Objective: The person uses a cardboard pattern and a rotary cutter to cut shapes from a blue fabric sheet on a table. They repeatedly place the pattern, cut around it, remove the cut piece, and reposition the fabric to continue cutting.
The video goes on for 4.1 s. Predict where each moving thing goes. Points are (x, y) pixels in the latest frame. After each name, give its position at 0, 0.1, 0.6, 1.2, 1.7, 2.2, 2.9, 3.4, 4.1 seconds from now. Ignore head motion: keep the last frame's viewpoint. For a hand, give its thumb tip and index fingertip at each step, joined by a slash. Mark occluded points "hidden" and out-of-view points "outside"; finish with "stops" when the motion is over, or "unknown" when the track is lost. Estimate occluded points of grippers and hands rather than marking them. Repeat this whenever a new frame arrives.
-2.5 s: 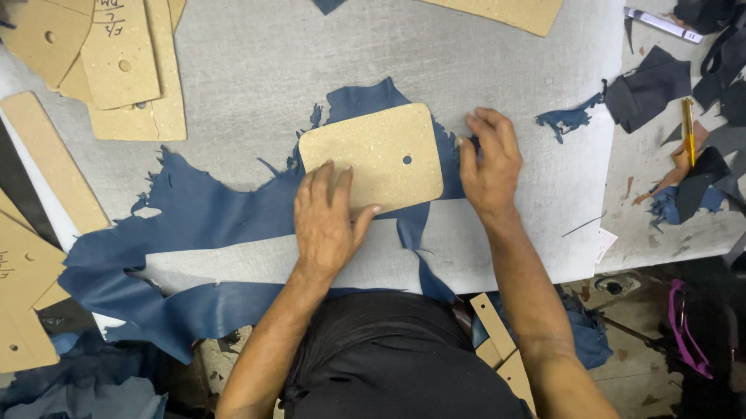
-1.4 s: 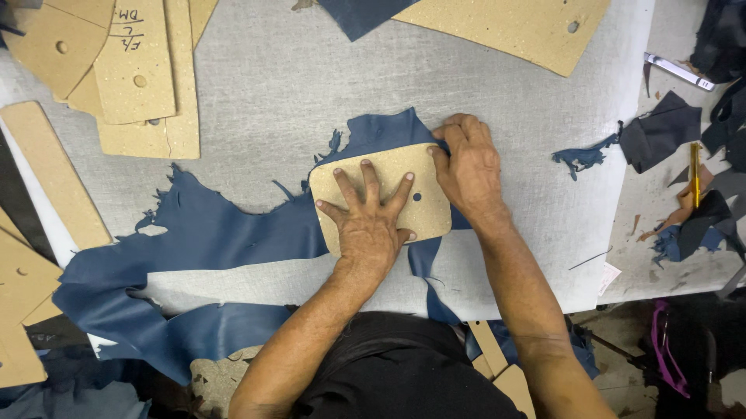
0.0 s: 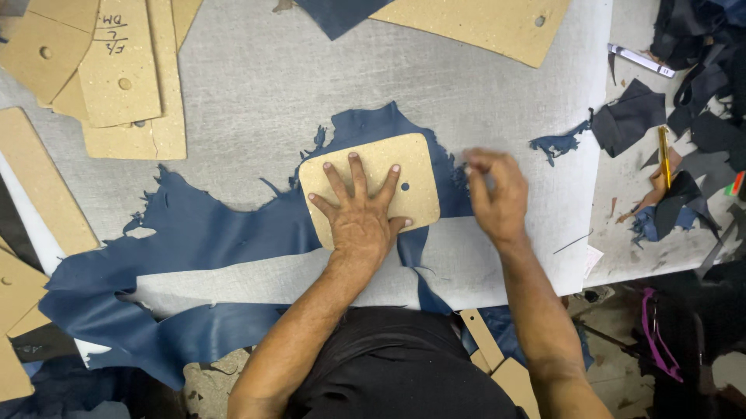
silver cutting knife: (641, 61) (641, 61) (641, 61) (641, 61) (490, 104) (338, 148) (466, 139) (432, 154) (440, 254)
left hand: (407, 227)/(397, 171) (408, 223)/(397, 169) (320, 257)/(309, 236) (332, 249)/(320, 235) (391, 247)/(377, 221) (403, 226)/(385, 183) (407, 234)/(404, 181) (415, 222)/(418, 160) (410, 222)/(411, 166)
right hand: (464, 169)/(462, 158) (447, 203)/(443, 191) (433, 218)/(429, 205) (461, 210)/(456, 196) (601, 38)/(609, 15) (361, 151)/(344, 141) (487, 145)/(470, 135) (444, 170)/(438, 149) (445, 267)/(445, 246)

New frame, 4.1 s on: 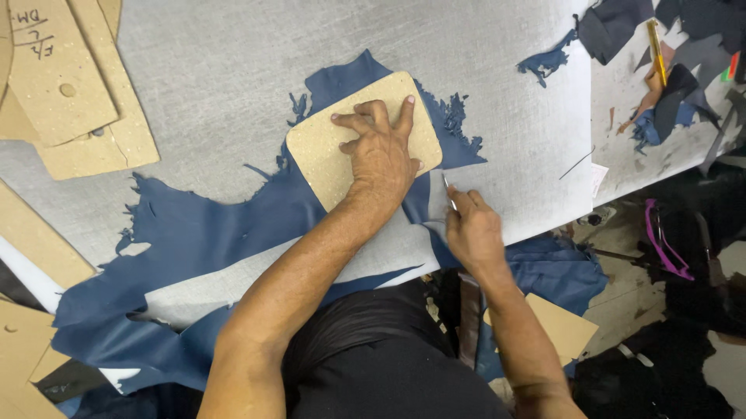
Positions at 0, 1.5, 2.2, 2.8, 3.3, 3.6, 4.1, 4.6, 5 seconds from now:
rounded rectangular cardboard pattern: (362, 142) (376, 135) (363, 130) (383, 168) (410, 188) (395, 205) (390, 208) (398, 186) (390, 186)
silver cutting knife: (450, 196) (369, 210) (469, 137) (455, 87) (478, 143) (496, 86) (337, 82) (521, 14) (499, 102)
rounded rectangular blue leather piece: hidden hidden hidden (371, 98) (414, 155) (410, 122) (417, 114) (433, 121) (422, 134)
small ragged blue leather scrap: (545, 61) (545, 61) (545, 61) (545, 61) (545, 61) (545, 61) (545, 61) (538, 72) (533, 81)
small blue leather offcut: hidden hidden hidden (361, 43) (361, 43) (361, 43) (334, 84) outside (519, 72)
left hand: (415, 167)/(405, 104) (330, 165)/(377, 105) (329, 137)/(376, 102) (358, 170)/(367, 125) (358, 171)/(359, 176) (369, 183)/(370, 183) (369, 184)/(369, 180) (385, 162)/(379, 146) (390, 158)/(374, 113)
right hand: (459, 206)/(455, 185) (380, 217)/(368, 211) (460, 148)/(440, 144) (433, 97)/(440, 86) (453, 159)/(454, 157) (465, 86)/(467, 80) (337, 96)/(334, 85) (499, 15)/(504, 0) (505, 104)/(509, 89)

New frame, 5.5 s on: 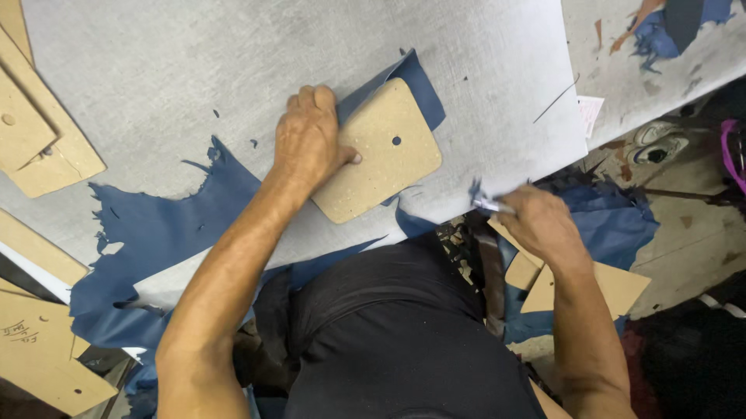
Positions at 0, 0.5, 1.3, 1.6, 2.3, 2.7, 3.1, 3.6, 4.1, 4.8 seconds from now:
rounded rectangular cardboard pattern: (375, 151) hidden hidden hidden outside stops
large ragged blue leather sheet: (152, 239) (152, 239) (104, 239) (115, 244) (214, 109) (269, 111) (280, 93) (271, 96) (233, 129) (201, 172)
silver cutting knife: (493, 206) (396, 198) (407, 179) (242, 154) outside (464, 11) (436, 31) (434, 40) (443, 20) (472, 90)
rounded rectangular blue leather piece: (408, 84) (383, 15) outside stops
narrow cardboard strip pattern: (38, 247) (38, 247) (38, 247) (38, 247) (38, 247) (38, 247) (38, 247) (38, 247) (38, 247) (10, 208)
twisted blue leather offcut: (408, 218) (377, 189) (426, 254) hidden hidden hidden hidden hidden hidden hidden
left hand: (360, 155)/(331, 106) (317, 107)/(302, 73) (123, 293)/(110, 292) (111, 307)/(54, 305) (156, 206)/(154, 182) (273, 250)/(259, 229) (320, 164)/(271, 113) (226, 132)/(208, 113) (197, 146)/(187, 154) (66, 229)/(28, 239)
right hand: (499, 215)/(503, 208) (400, 185)/(396, 189) (407, 186)/(406, 179) (240, 170)/(256, 150) outside (434, 20)/outside (425, 25)/outside (430, 23)/(442, 0) (445, 16)/(453, 16) (470, 77)/(473, 83)

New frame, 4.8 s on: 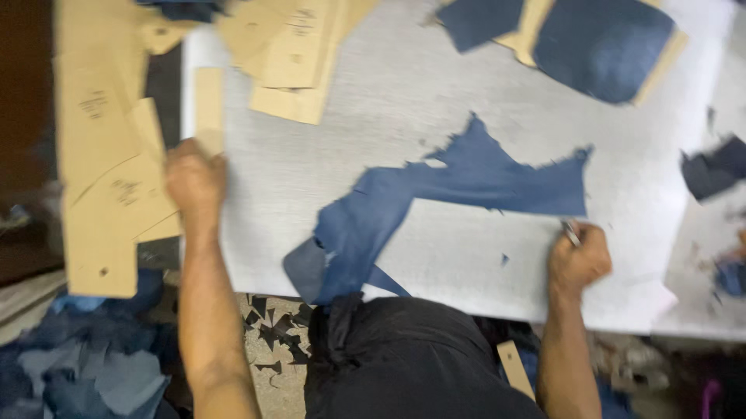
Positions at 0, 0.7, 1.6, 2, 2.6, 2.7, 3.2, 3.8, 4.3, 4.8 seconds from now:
silver cutting knife: (572, 234) (552, 231) (434, 169) (466, 170) (517, 194) (518, 192) (496, 244) (425, 236) (456, 207) (549, 215)
narrow cardboard strip pattern: (209, 122) (456, 179) (463, 187) (464, 185) (453, 191) (451, 191) (469, 192) (474, 198) (470, 192) (457, 179)
left hand: (220, 158)/(194, 149) (470, 234)/(452, 186) (475, 244)/(449, 195) (476, 242)/(452, 195) (491, 218)/(501, 183) (486, 219)/(501, 187) (464, 186)/(472, 190) (471, 187)/(476, 189) (441, 182)/(479, 183) (437, 195)/(451, 171)
right hand: (575, 225)/(575, 230) (555, 219)/(560, 228) (449, 181)/(439, 166) (452, 183)/(444, 167) (518, 199)/(521, 185) (520, 200)/(523, 186) (493, 258)/(498, 241) (428, 239)/(425, 222) (447, 218)/(435, 206) (558, 224)/(559, 208)

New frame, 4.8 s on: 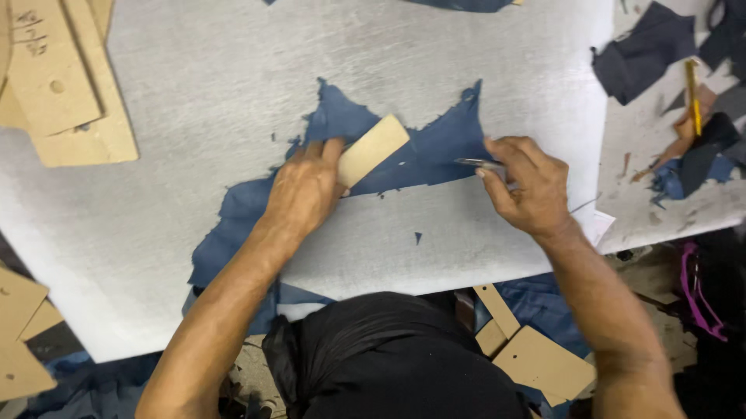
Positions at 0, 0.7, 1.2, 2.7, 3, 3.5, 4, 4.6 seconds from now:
large ragged blue leather sheet: (256, 204) (256, 204) (365, 225) (183, 315) (287, 154) (269, 138) (271, 158) (299, 167)
silver cutting knife: (480, 164) (565, 186) (430, 211) (484, 255) (469, 142) (562, 62) (435, 125) (451, 157)
narrow cardboard strip pattern: (364, 155) (578, 25) outside outside stops
pointed blue leather offcut: (445, 151) (445, 151) (445, 151) (445, 151) (445, 151) (538, 96) (617, 170) (617, 170)
left hand: (344, 184)/(351, 150) (628, 33)/outside outside (124, 372)/(80, 315) (205, 158)/(172, 114) (247, 237)/(221, 236) (267, 262)/(269, 274) (313, 191)/(255, 151)
right hand: (494, 172)/(490, 154) (530, 172)/(573, 136) (410, 212)/(397, 209) (442, 246)/(447, 241) (455, 138)/(473, 125) (551, 83)/(573, 79) (416, 135)/(444, 134) (436, 160)/(451, 164)

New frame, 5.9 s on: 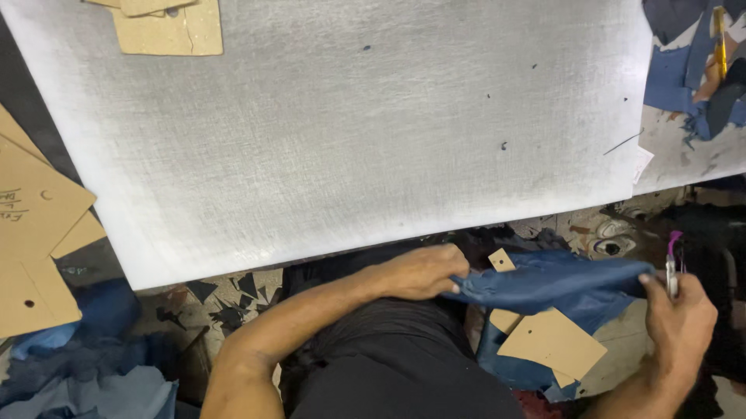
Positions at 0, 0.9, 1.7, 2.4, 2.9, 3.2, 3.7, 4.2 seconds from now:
large ragged blue leather sheet: (548, 285) (326, 147) (372, 145) stops
silver cutting knife: (671, 276) (460, 111) (437, 162) (445, 159) (456, 200) (492, 200) (503, 179) (464, 147)
curved flared cardboard pattern: outside outside outside (120, 124) (142, 99) stops
short angular cardboard pattern: outside outside outside (128, 238) (158, 200) stops
long tapered cardboard pattern: outside outside outside outside (39, 155) (277, 180) (428, 193) (416, 150)
left hand: (458, 292)/(457, 281) (346, 188)/(303, 140) (61, 119)/outside (176, 160)/(153, 154) (58, 210)/(32, 200) (236, 229)/(239, 226) (356, 209)/(355, 193) (347, 196)/(354, 191)
right hand: (646, 283)/(663, 290) (453, 120)/(467, 124) (427, 164)/(440, 167) (439, 154)/(447, 159) (448, 194)/(455, 196) (475, 197)/(478, 186) (483, 187)/(478, 178) (478, 143)/(468, 125)

